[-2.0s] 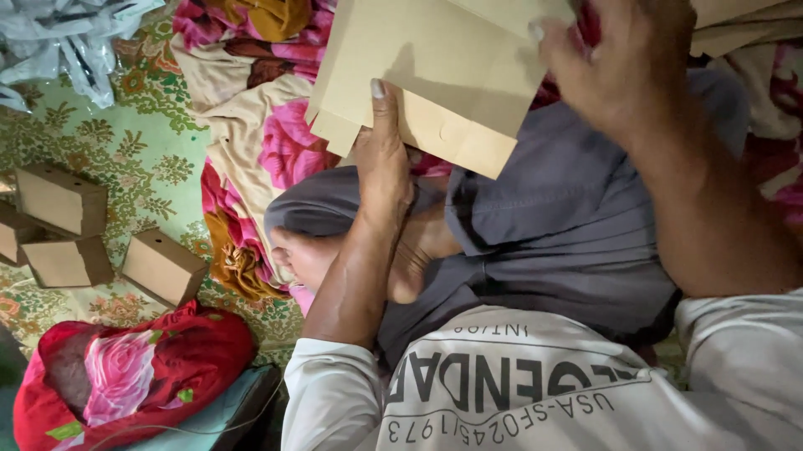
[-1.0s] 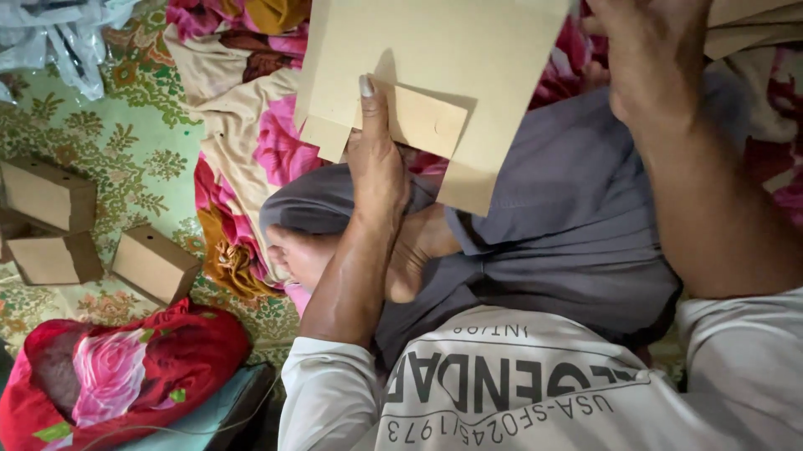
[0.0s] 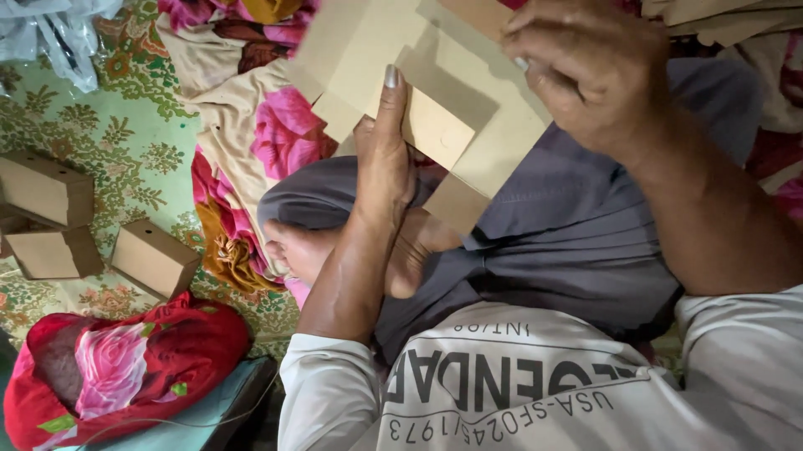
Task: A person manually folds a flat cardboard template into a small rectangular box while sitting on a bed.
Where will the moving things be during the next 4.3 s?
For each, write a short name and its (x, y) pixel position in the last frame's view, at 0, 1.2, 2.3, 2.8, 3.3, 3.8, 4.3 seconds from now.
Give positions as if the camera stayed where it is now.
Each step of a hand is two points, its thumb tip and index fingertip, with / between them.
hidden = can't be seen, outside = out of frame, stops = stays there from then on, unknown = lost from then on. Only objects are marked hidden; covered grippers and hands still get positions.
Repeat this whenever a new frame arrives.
brown cardboard box template: (420, 81) (397, 87) (394, 81) (382, 81) (385, 81) (391, 76) (397, 76)
left hand: (392, 72)/(418, 73) (398, 92)/(414, 135) (417, 94)/(443, 125) (390, 89)/(408, 83) (405, 91)/(416, 112) (407, 93)/(410, 79) (421, 87)/(439, 126)
right hand: (535, 41)/(510, 45) (471, 132)/(480, 110) (456, 109)/(470, 76) (459, 108)/(466, 114) (451, 135)/(468, 100) (467, 122)/(476, 75) (460, 125)/(469, 61)

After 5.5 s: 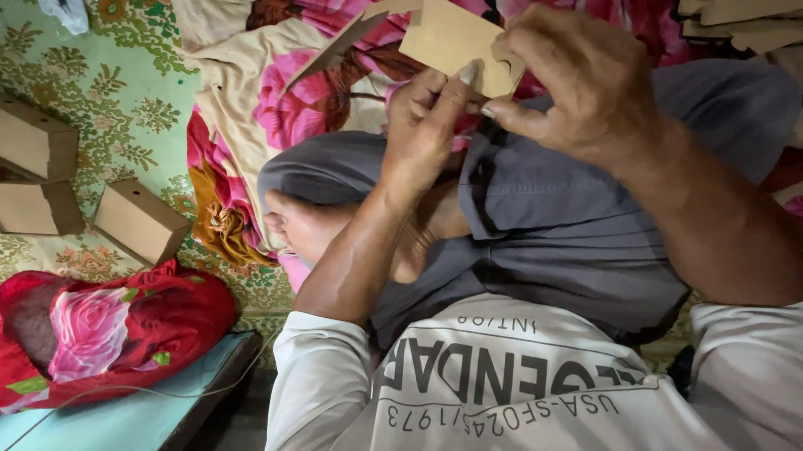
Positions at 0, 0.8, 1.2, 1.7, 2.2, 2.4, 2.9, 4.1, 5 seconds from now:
brown cardboard box template: (439, 40) (402, 25) (399, 53) (408, 63) (414, 63) (410, 67) (416, 52) (433, 39) (436, 40)
left hand: (469, 73)/(472, 110) (488, 107)/(492, 69) (502, 112)/(504, 78) (498, 123)/(517, 98) (499, 128)/(505, 123) (489, 130)/(502, 125) (498, 108)/(503, 94) (494, 85)/(483, 122) (499, 82)/(497, 108)
right hand: (473, 90)/(506, 47) (499, 65)/(514, 26) (501, 70)/(498, 46) (510, 57)/(517, 78) (534, 66)/(516, 69) (535, 82)/(524, 92) (525, 45)/(517, 58) (532, 58)/(529, 75) (524, 72)/(513, 69)

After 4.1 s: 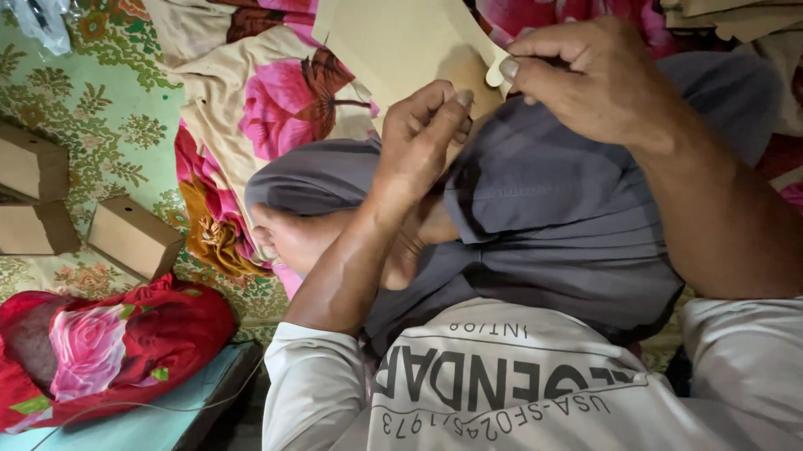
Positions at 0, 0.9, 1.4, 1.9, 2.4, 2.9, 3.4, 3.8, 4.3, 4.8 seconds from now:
brown cardboard box template: (404, 50) (407, 52) (406, 55) (405, 53) (403, 58) (404, 56) (402, 46) (406, 54) (437, 154) (428, 201)
left hand: (467, 94)/(459, 131) (471, 91)/(472, 117) (475, 91)/(472, 118) (464, 85)/(477, 112) (464, 88)/(472, 112) (466, 110)/(472, 113) (473, 101)/(473, 114) (481, 119)/(478, 137) (500, 232)/(504, 242) (517, 284)/(518, 284)
right hand: (505, 65)/(504, 82) (498, 79)/(488, 75) (499, 77)/(489, 64) (492, 76)/(486, 65) (496, 89)/(487, 76) (496, 88)/(492, 83) (493, 90)/(491, 78) (501, 105)/(494, 91) (523, 207)/(526, 198) (532, 247)/(528, 238)

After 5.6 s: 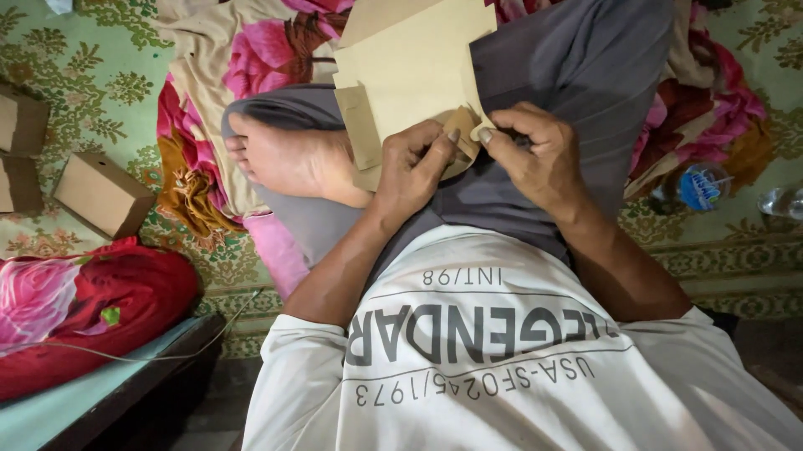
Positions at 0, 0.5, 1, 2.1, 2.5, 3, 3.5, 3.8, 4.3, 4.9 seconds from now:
brown cardboard box template: (408, 78) (412, 78) (411, 86) (406, 95) (411, 105) (413, 106) (410, 97) (410, 95) (412, 101) (414, 101)
left hand: (456, 126)/(455, 158) (456, 124)/(459, 154) (472, 153)/(474, 149) (483, 191)/(469, 168) (457, 169)/(468, 146) (495, 175)/(470, 157) (453, 147)/(433, 180) (453, 146)/(421, 184) (449, 145)/(429, 180) (441, 147)/(447, 166)
right hand: (482, 132)/(487, 127) (481, 135)/(486, 127) (481, 135)/(487, 132) (482, 138)/(482, 134) (494, 117)/(498, 133) (495, 119)/(498, 136) (483, 126)/(486, 137) (470, 142)/(472, 141) (470, 156)/(469, 156) (464, 160)/(470, 160)

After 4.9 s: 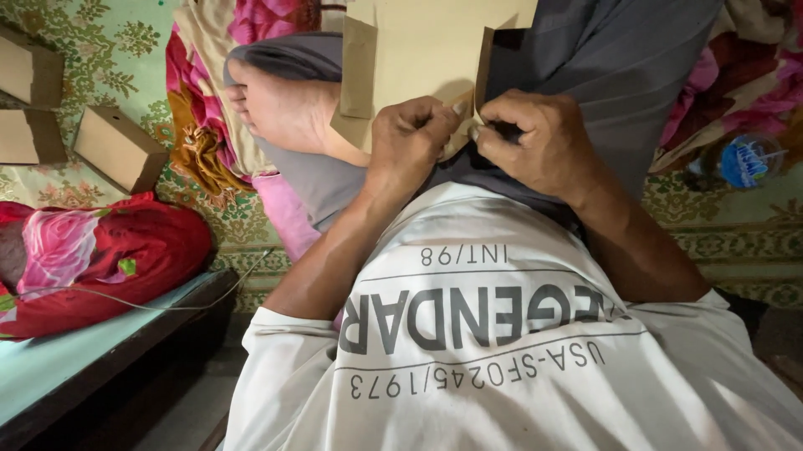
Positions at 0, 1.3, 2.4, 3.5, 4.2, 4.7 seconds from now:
brown cardboard box template: (424, 56) (424, 25) (425, 30) (428, 47) (442, 68) (450, 69)
left hand: (451, 111)/(457, 132) (486, 112)/(483, 95) (494, 121)/(484, 93) (461, 133)/(459, 111) (448, 161)/(448, 145) (450, 155)/(454, 136)
right hand: (476, 126)/(483, 126) (496, 90)/(503, 85) (499, 91)/(503, 93) (499, 113)/(483, 102) (479, 115)/(471, 118) (498, 121)/(485, 130)

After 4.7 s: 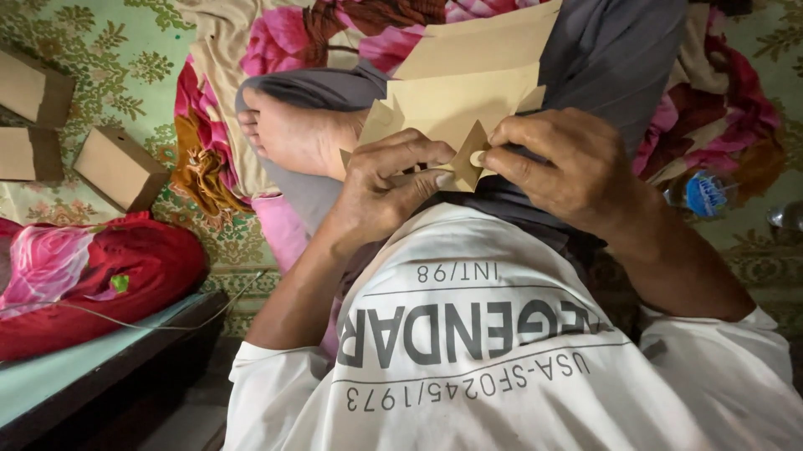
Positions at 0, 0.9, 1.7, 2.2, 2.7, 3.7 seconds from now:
brown cardboard box template: (454, 103) (447, 105) (440, 113) stops
left hand: (453, 176)/(457, 159) (456, 178)/(461, 157) (465, 188)/(465, 153) (462, 182)/(460, 141) (469, 192)/(469, 151) (455, 182)/(470, 181)
right hand: (496, 147)/(484, 155) (491, 142)/(476, 150) (476, 150)/(463, 155) (477, 150)/(465, 150) (476, 153)/(467, 151) (486, 168)/(479, 172)

